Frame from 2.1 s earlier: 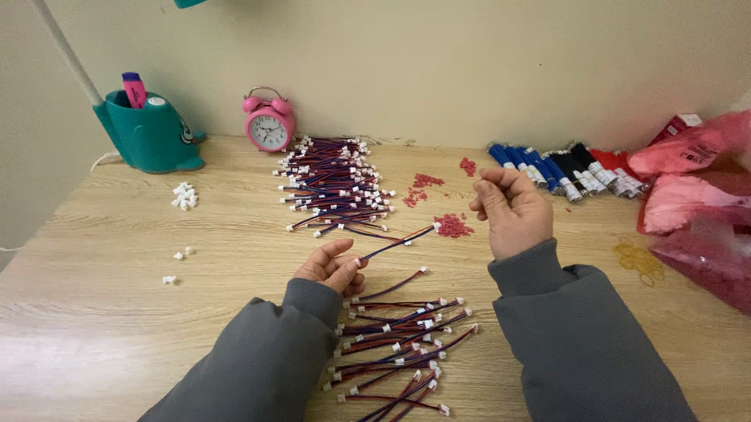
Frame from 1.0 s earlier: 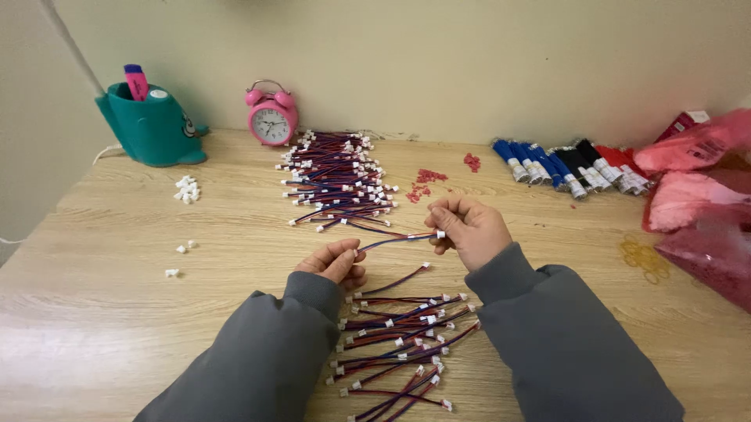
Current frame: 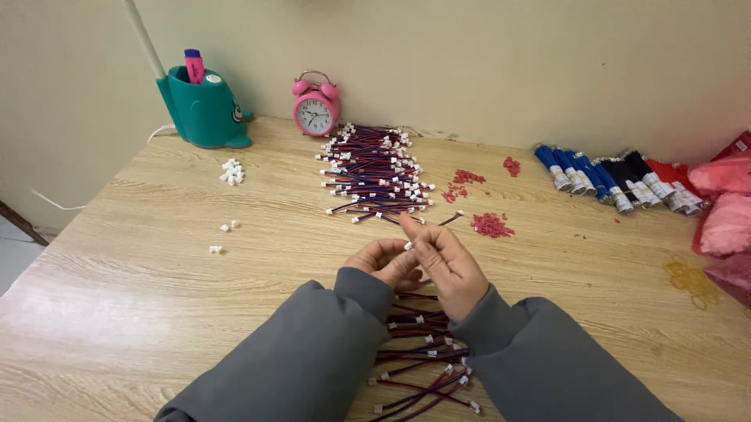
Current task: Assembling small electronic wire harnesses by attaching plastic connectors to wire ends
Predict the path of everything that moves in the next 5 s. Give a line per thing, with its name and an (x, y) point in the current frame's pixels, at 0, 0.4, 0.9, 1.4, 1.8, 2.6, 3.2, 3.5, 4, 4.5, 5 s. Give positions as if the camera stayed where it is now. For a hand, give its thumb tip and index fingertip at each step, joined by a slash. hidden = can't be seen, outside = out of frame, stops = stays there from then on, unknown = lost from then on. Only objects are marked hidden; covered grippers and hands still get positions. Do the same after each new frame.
red and blue wire with white connectors: (437, 227) (446, 235) (429, 244) (434, 247) (434, 253) (434, 257) (430, 273) (423, 277) (413, 283) stops
red and blue wire with white connectors: (408, 226) (408, 226) (408, 226) (408, 226) (408, 226) (408, 226) (408, 226) (412, 228) (404, 248) stops
left hand: (414, 250)/(408, 245) (400, 243)/(400, 242) (387, 244)/(389, 235) (393, 248)/(388, 235) (401, 254)/(396, 239) (398, 252)/(393, 234) (401, 261)/(398, 239) (378, 263)/(388, 261) (373, 239)/(365, 230) (371, 242)/(372, 234) (372, 250)/(374, 238)
right hand: (418, 245)/(412, 248) (417, 244)/(415, 249) (415, 249)/(419, 240) (416, 250)/(412, 243) (411, 253)/(407, 248) (412, 254)/(411, 249) (410, 266)/(406, 259) (422, 237)/(434, 226) (429, 254)/(438, 253) (513, 238)/(509, 230) (518, 214)/(518, 212)

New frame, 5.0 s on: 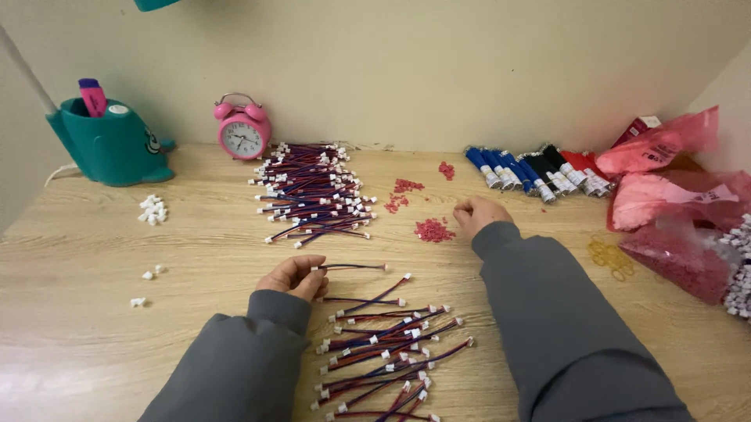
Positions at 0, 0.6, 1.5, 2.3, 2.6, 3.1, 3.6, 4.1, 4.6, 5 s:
left hand: (320, 273)/(321, 260) (323, 273)/(326, 262) (323, 274)/(326, 261) (317, 281)/(323, 273) (320, 278)/(325, 271) (322, 276)/(327, 268) (322, 276)/(325, 267) (326, 267)/(324, 259) (326, 266)/(324, 255) (336, 267)/(337, 258)
right hand: (458, 216)/(458, 214) (447, 218)/(449, 223) (456, 219)/(460, 213) (459, 170)/(463, 173) (464, 178)/(468, 182) (472, 182)/(477, 186) (461, 179)/(467, 183) (428, 188)/(434, 184) (347, 262)/(347, 253) (347, 268)/(347, 247)

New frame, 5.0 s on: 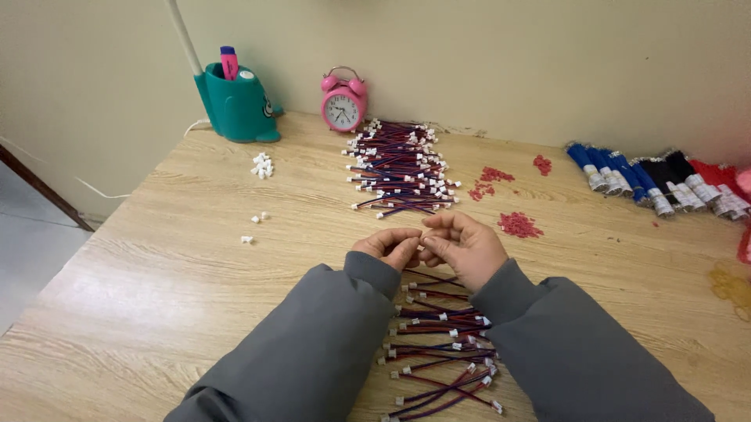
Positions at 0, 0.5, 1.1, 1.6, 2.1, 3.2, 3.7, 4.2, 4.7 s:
red and blue wire with white connectors: (422, 240) (422, 245) (421, 244) (421, 245) (419, 240) (442, 239) (445, 234) (444, 240) (445, 242)
left hand: (414, 240)/(415, 232) (416, 243)/(418, 237) (410, 237)/(413, 236) (416, 241)/(419, 240) (412, 242)/(410, 228) (405, 235)/(402, 225) (402, 235)/(398, 225) (409, 241)/(403, 226) (413, 242)/(405, 226)
right hand: (426, 241)/(429, 222) (428, 246)/(431, 223) (427, 235)/(422, 247) (424, 240)/(423, 245) (418, 244)/(423, 242) (413, 251)/(414, 240) (418, 244)/(419, 233) (419, 243)/(414, 238) (420, 245)/(424, 240)

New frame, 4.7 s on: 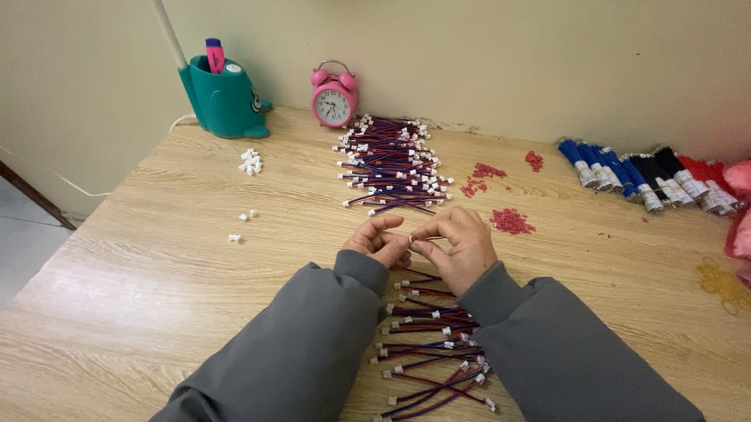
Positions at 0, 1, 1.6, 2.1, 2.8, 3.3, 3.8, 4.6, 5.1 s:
red and blue wire with white connectors: (439, 238) (438, 242) (439, 251) hidden hidden (418, 274) stops
red and blue wire with white connectors: (410, 205) (410, 205) (410, 205) (410, 204) (416, 236) (417, 232) (422, 236) stops
left hand: (407, 238)/(399, 222) (404, 242)/(397, 220) (410, 244)/(406, 225) (392, 250)/(404, 240) (391, 224)/(387, 225) (359, 218)/(329, 218) (385, 231)/(386, 225) stops
right hand: (413, 241)/(418, 236) (419, 247)/(413, 238) (418, 251)/(414, 242) (431, 215)/(437, 204) (446, 242)/(450, 242) (453, 248)/(458, 249) (535, 229)/(537, 225) (546, 239)/(534, 237) (526, 241)/(528, 242)

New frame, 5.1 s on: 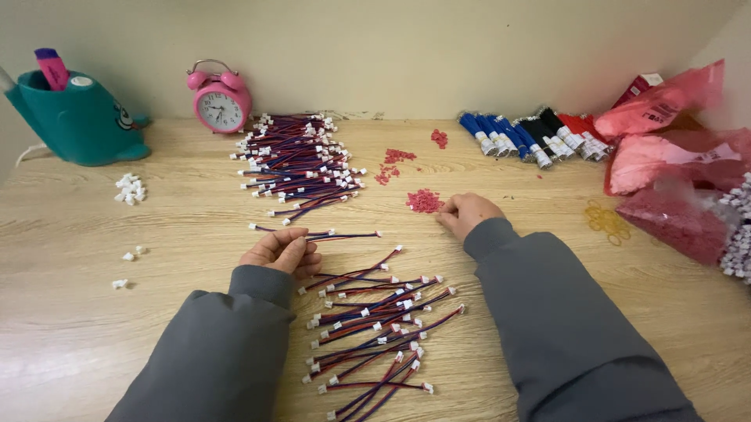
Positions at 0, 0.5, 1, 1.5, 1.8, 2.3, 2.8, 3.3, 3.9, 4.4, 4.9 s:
left hand: (303, 241)/(304, 233) (312, 238)/(310, 231) (310, 240)/(310, 230) (309, 239)/(308, 230) (310, 239)/(308, 230) (310, 239)/(307, 230) (315, 240)/(309, 229) (321, 242)/(315, 231) (316, 244)/(310, 227) (323, 242)/(317, 221) (288, 250)/(283, 229)
right hand: (443, 218)/(446, 218) (406, 208)/(409, 202) (328, 241)/(327, 230) (323, 253)/(325, 236) (322, 250)/(325, 239) (322, 256)/(321, 242) (326, 246)/(323, 235) (327, 247)/(323, 238) (322, 247)/(320, 245) (330, 244)/(327, 240) (329, 236)/(338, 219)

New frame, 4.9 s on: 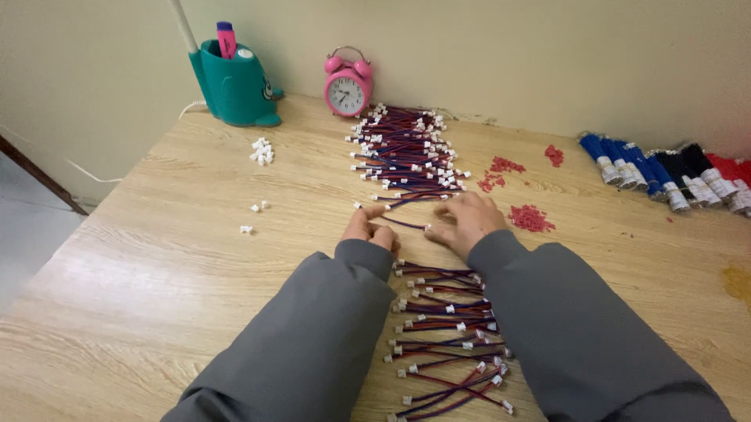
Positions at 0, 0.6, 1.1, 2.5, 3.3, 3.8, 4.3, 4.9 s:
red and blue wire with white connectors: (392, 220) (437, 231) (436, 224) (441, 228) (443, 222) (442, 227) (443, 229) (444, 235)
left hand: (387, 233)/(385, 213) (384, 218)/(389, 207) (398, 226)/(400, 219) (404, 229)/(405, 223) (410, 225)/(409, 218) (406, 227)/(404, 214) (412, 229)/(406, 212) (412, 231)/(405, 213)
right hand: (426, 229)/(436, 215) (481, 244)/(481, 239) (574, 231)/(561, 227) (553, 219)/(558, 227) (437, 230)/(435, 209) (428, 231)/(424, 215) (424, 233)/(421, 221) (419, 236)/(418, 228)

